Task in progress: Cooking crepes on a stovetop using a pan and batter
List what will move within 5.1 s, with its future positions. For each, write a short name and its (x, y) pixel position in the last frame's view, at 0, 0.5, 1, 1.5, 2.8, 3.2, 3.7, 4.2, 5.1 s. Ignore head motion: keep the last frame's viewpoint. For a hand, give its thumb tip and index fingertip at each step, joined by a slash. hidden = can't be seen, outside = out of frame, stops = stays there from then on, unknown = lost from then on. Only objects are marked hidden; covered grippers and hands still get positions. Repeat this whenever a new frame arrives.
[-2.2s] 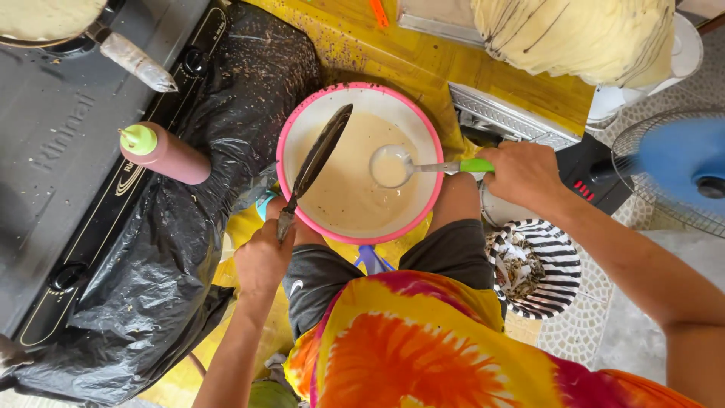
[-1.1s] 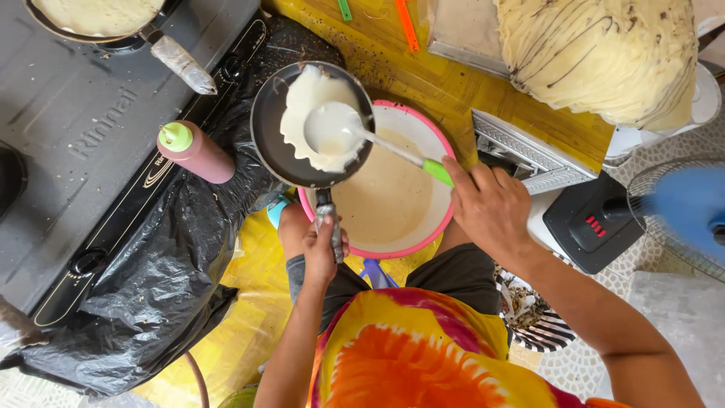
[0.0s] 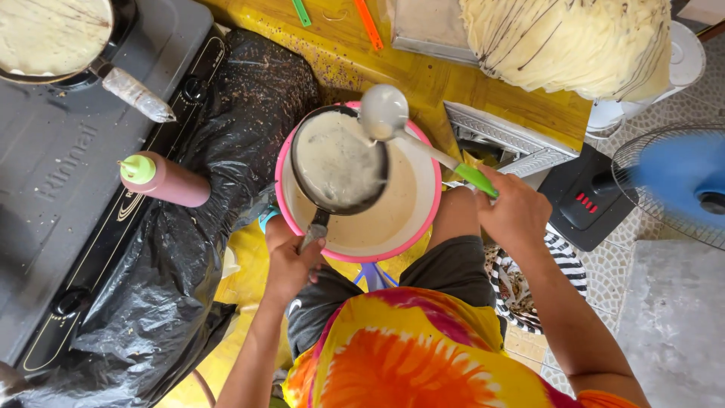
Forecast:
black frying pan with wrapped handle: (339, 161) (354, 181) (350, 168) (314, 135) (68, 45) stops
black frying pan with wrapped handle: (51, 34) (51, 34) (51, 34) (11, 10) outside outside outside outside (357, 180)
ladle with green handle: (428, 148) (415, 220) (413, 229) hidden (431, 230) stops
squeeze bottle with green cap: (167, 181) (167, 181) (167, 181) (167, 181) (167, 181) (167, 181) (167, 181) (165, 171) (425, 177)
left hand: (321, 242)/(314, 253) (310, 249)/(293, 238) (318, 241)/(302, 234) (311, 222)/(317, 239) (249, 199)/(301, 188) (250, 223)/(287, 222) (354, 169)/(318, 139) (192, 366)/(192, 365) (364, 270)/(359, 285)
right hand: (479, 193)/(479, 170) (439, 222)/(441, 224) (416, 234)/(424, 217) (103, 64)/(116, 93) (535, 12)/outside outside (357, 82)/(353, 99) (164, 201)/(168, 141) (400, 205)/(418, 168)

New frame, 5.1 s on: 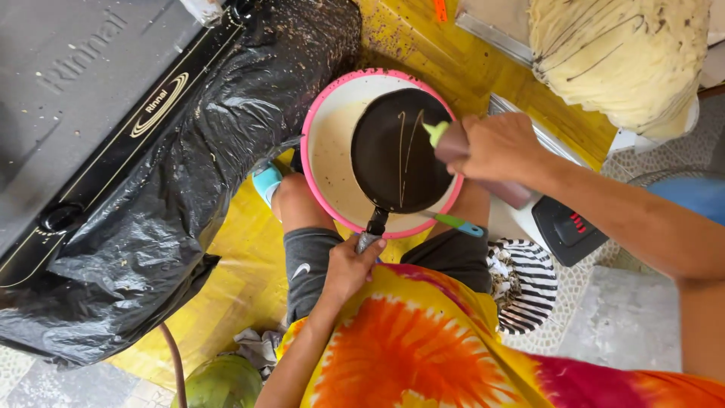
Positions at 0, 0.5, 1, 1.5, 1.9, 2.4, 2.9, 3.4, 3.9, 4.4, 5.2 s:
black frying pan with wrapped handle: (403, 151) (345, 139) (40, 235) (348, 143) (350, 127) (350, 114) (336, 106) (393, 133) (400, 134) (401, 137) (395, 131)
ladle with green handle: (449, 221) (449, 221) (446, 205) (443, 190) (471, 173) (432, 130) (435, 118) (448, 136) (473, 135) (445, 199) (415, 214)
squeeze bottle with green cap: (478, 162) (459, 155) (204, 91) (209, 87) stops
left hand: (382, 244)/(373, 258) (334, 246)/(333, 259) (229, 344)/(245, 347) (335, 237)/(323, 256) (316, 209)/(294, 214) (329, 184)/(326, 203) (342, 202)/(351, 213) (370, 181)/(369, 202) (372, 213)/(368, 227) (350, 211)/(328, 202) (344, 208)/(332, 204)
right hand: (445, 186)/(466, 152) (415, 158)/(433, 128) (212, 133)/(228, 60) (462, 190)/(471, 191) (526, 191)/(516, 176) (494, 172)/(485, 147) (494, 164)/(488, 139) (486, 181)/(491, 167) (510, 185)/(516, 160) (476, 215)/(477, 207) (416, 221)/(423, 196)

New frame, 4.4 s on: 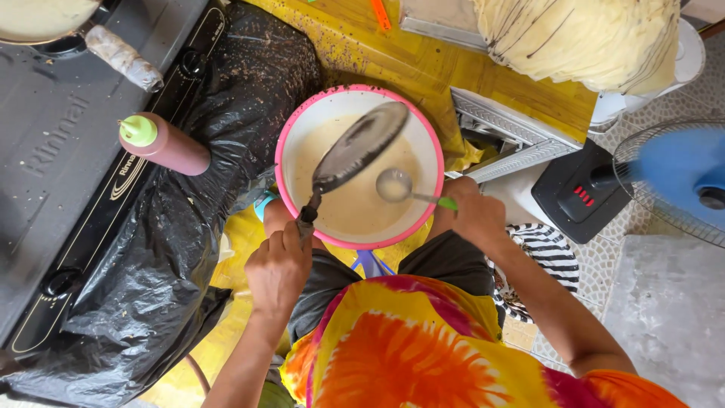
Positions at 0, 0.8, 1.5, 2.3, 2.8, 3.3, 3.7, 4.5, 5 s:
black frying pan with wrapped handle: (361, 147) (342, 147) (243, 124) outside outside outside (15, 340) stops
black frying pan with wrapped handle: outside outside outside outside outside outside outside (25, 266) (310, 182)
ladle with green handle: (424, 197) (395, 218) (430, 218) stops
squeeze bottle with green cap: (167, 145) (167, 145) (167, 145) (167, 145) (167, 145) (167, 145) (167, 145) (242, 138) (426, 204)
left hand: (312, 230)/(290, 226) (318, 226)/(305, 224) (194, 222)/(201, 228) outside unknown
right hand: (451, 209)/(454, 200) (389, 226)/(394, 200) outside (435, 100)/(395, 96) (534, 8)/outside outside (341, 89)/(324, 123) (233, 160)/(241, 107) (404, 217)/(401, 175)

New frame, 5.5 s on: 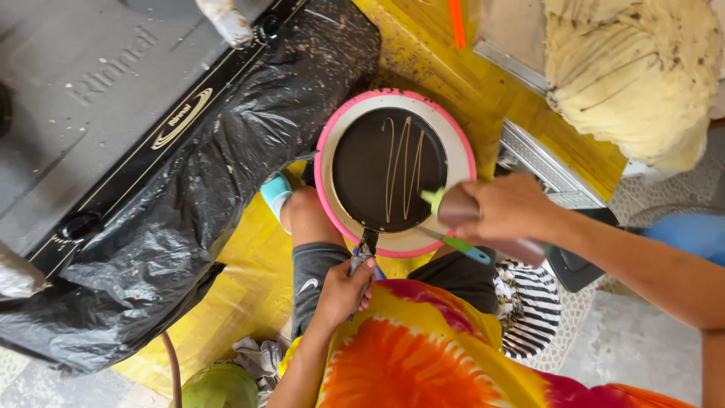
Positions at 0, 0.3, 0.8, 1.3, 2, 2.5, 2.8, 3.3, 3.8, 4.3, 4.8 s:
black frying pan with wrapped handle: (389, 170) (192, 168) (188, 187) (357, 161) (364, 138) (345, 141) (353, 111) (410, 177) (417, 165) (414, 157) (396, 155)
ladle with green handle: (455, 243) (455, 243) (453, 220) (452, 200) (444, 169) (449, 142) (443, 166) (452, 174) (470, 170) (481, 165) (483, 157)
squeeze bottle with green cap: (485, 223) (358, 121) (282, 122) (214, 122) stops
left hand: (372, 261)/(372, 281) (270, 289)/(280, 301) (284, 313)/(291, 330) (343, 247)/(327, 266) (337, 208)/(334, 230) (338, 225)/(349, 244) (363, 212)/(371, 228) (385, 229)/(377, 246) (390, 253)/(381, 264) (388, 247)/(382, 261) (374, 243)/(367, 257)
right hand: (447, 230)/(462, 187) (336, 136)/(350, 80) (326, 187)/(329, 151) (483, 212)/(481, 211) (503, 207)/(501, 186) (514, 183)/(504, 165) (523, 213)/(511, 195) (500, 216)/(504, 197) (528, 221)/(531, 202) (535, 219)/(539, 203) (522, 211)/(533, 190)

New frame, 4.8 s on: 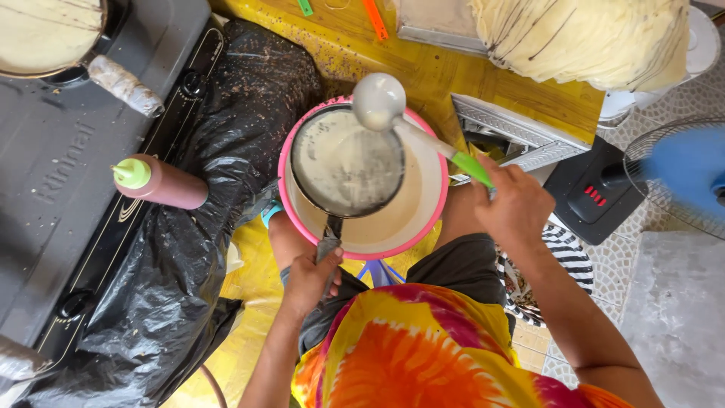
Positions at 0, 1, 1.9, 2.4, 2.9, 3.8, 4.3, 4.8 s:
black frying pan with wrapped handle: (45, 32) (45, 32) outside outside outside outside outside outside
black frying pan with wrapped handle: (347, 161) (350, 159) (41, 14) (71, 24) stops
ladle with green handle: (428, 139) (422, 222) (442, 217) stops
thin crepe with chocolate stripes: (45, 32) (45, 32) outside outside outside outside outside outside
left hand: (340, 252)/(339, 267) (329, 244)/(313, 250) (130, 69)/(153, 83) (164, 119)/(220, 115) (263, 232)/(297, 227) (415, 51)/(399, 46) outside outside
right hand: (477, 183)/(479, 160) (425, 232)/(420, 212) (326, 34)/(302, 33) (526, 53)/(528, 40) (543, 18)/outside (414, 12)/(389, 59) outside outside

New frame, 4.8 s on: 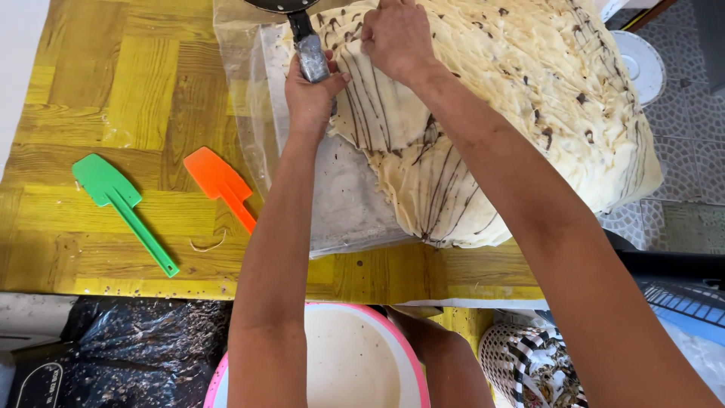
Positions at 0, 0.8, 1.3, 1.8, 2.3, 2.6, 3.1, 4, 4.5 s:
black frying pan with wrapped handle: (283, 6) (299, 34) (182, 34) outside outside outside outside outside outside
thin crepe with chocolate stripes: (383, 100) (409, 110) (419, 111) (369, 197) (295, 324) (295, 324) (295, 324) (295, 324) hidden
left hand: (350, 75)/(327, 53) (358, 74)/(331, 47) (320, 144)/(291, 143) outside outside outside outside outside outside
right hand: (360, 43)/(364, 39) (407, 50)/(391, 26) (412, 151)/(428, 98) outside outside outside outside outside outside

